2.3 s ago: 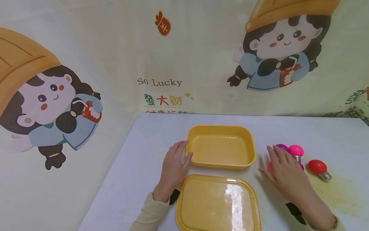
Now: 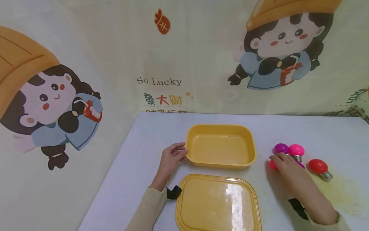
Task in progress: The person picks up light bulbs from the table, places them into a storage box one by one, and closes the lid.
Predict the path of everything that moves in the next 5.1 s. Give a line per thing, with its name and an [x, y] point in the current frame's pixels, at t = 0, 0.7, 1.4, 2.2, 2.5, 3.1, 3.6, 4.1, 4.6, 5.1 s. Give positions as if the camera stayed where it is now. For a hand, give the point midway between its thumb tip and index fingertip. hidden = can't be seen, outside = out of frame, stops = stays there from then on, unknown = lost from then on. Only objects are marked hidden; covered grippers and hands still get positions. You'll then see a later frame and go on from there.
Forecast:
pink light bulb: [273, 165] [271, 160] [263, 152] [256, 143] [252, 141] [244, 138] [237, 136] [233, 135] [226, 133] [221, 133]
right hand: [276, 171] [269, 165] [260, 153] [252, 144] [249, 141] [241, 137] [234, 136] [230, 133] [223, 133] [218, 133]

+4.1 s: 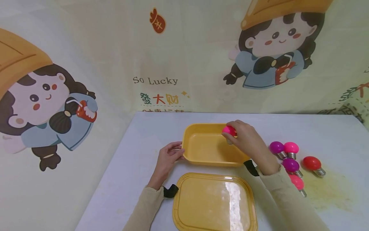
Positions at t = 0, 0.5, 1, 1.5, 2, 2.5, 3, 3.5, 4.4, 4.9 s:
pink light bulb: [229, 133] [222, 132] [217, 131] [211, 132] [207, 132] [202, 133] [198, 135] [196, 137] [193, 140] [193, 140]
right hand: [226, 132] [219, 131] [214, 131] [208, 132] [204, 133] [199, 134] [196, 136] [195, 137] [194, 133] [201, 134]

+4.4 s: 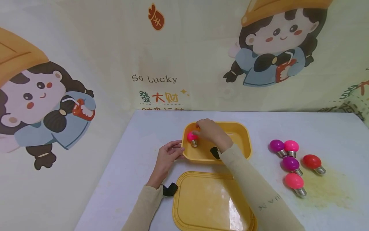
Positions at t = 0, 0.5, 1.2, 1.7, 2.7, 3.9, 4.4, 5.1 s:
right hand: [194, 131] [201, 132] [220, 133] [225, 133] [245, 136] [266, 142] [272, 144] [277, 147]

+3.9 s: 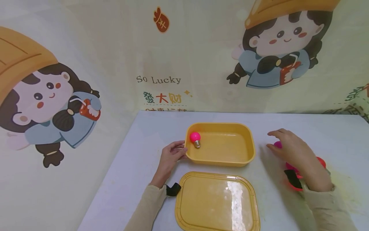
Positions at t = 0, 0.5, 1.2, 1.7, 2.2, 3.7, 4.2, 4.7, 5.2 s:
purple light bulb: [278, 146] [278, 146] [281, 147] [281, 148] [281, 148] [264, 135] [257, 132] [247, 132] [239, 133]
right hand: [269, 143] [275, 145] [281, 148] [283, 149] [282, 148] [264, 137] [256, 134] [247, 134] [239, 133]

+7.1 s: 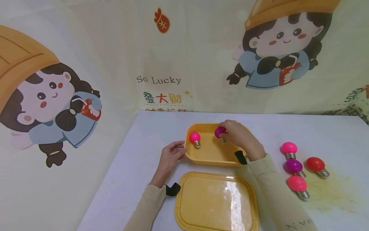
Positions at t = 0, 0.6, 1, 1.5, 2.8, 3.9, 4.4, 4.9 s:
purple light bulb: [221, 133] [216, 136] [211, 136] stops
right hand: [220, 135] [215, 138] [210, 139] [207, 139] [205, 136] [217, 134] [226, 135] [236, 136]

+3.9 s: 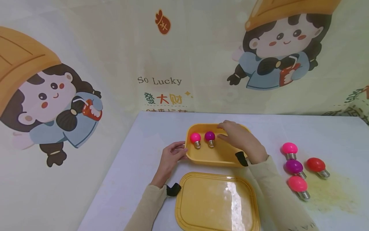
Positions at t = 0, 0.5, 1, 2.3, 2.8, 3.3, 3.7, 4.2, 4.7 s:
right hand: [218, 134] [227, 135] [236, 137] [263, 143] [276, 144] [285, 145] [290, 148] stops

